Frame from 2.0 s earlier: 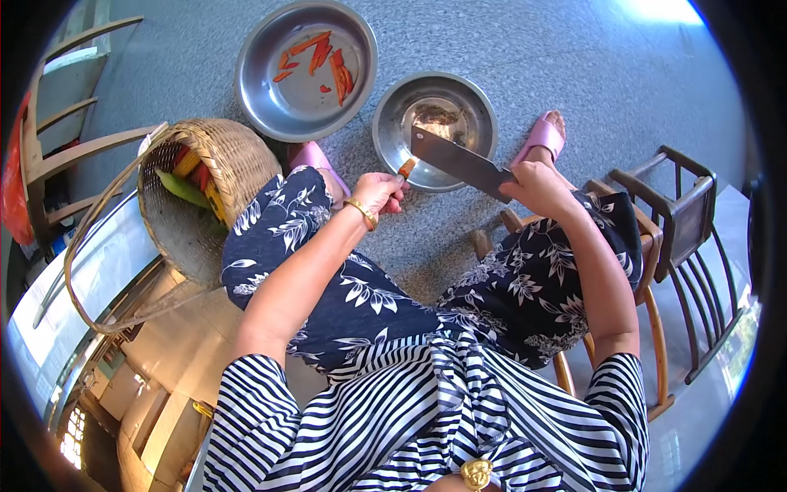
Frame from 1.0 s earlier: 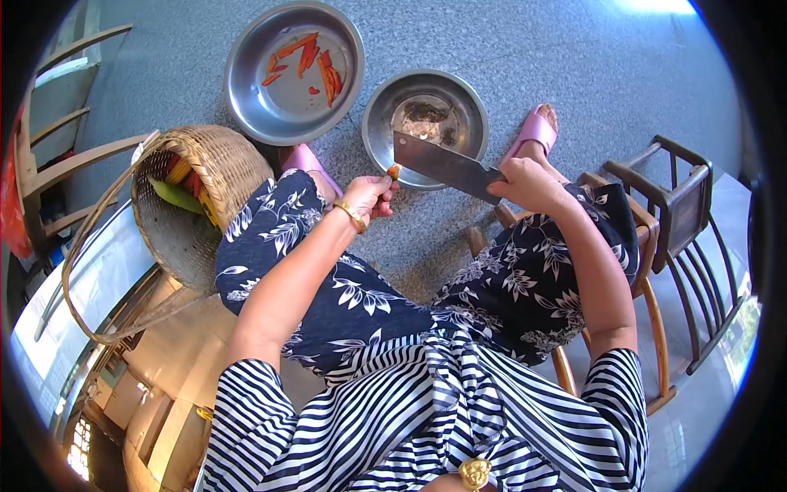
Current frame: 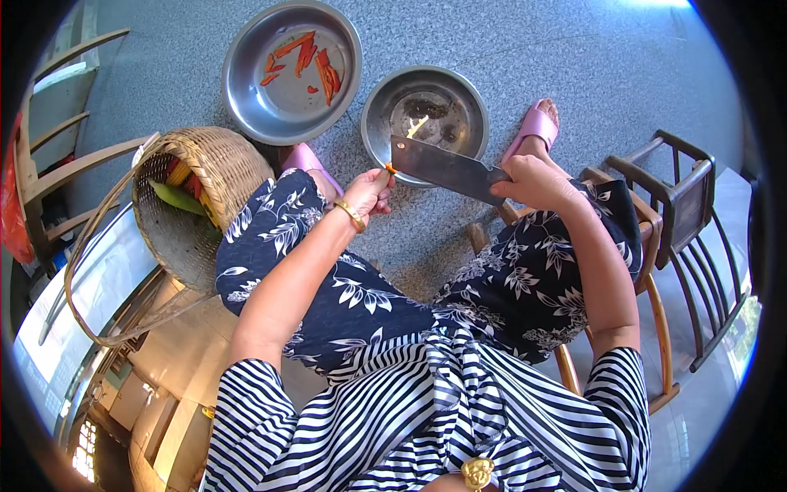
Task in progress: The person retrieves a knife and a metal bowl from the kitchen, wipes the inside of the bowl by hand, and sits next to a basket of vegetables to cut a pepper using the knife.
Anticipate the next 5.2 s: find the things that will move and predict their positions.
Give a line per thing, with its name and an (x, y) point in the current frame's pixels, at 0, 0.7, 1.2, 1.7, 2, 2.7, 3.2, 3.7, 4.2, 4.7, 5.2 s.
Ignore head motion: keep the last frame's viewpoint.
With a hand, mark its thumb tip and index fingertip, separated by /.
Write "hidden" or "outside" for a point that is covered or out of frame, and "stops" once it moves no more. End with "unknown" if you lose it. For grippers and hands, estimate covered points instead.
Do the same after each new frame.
steel cleaver knife: (448, 169) (448, 167) (456, 157) (446, 170) (459, 154) (459, 152) (463, 156) (460, 148) (444, 165) (444, 173) (451, 167)
small orange-red pepper with stem: (389, 169) (392, 167) (395, 165) (394, 172) (404, 166) (398, 167) (405, 166) (398, 165) (395, 171) (389, 171) (399, 170)
right hand: (497, 191)/(513, 184) (497, 191)/(514, 187) (501, 183)/(519, 180) (493, 191)/(512, 187) (503, 180)/(518, 178) (502, 176)/(516, 174) (502, 177)/(517, 175) (506, 171)/(519, 171) (489, 189)/(507, 186) stops

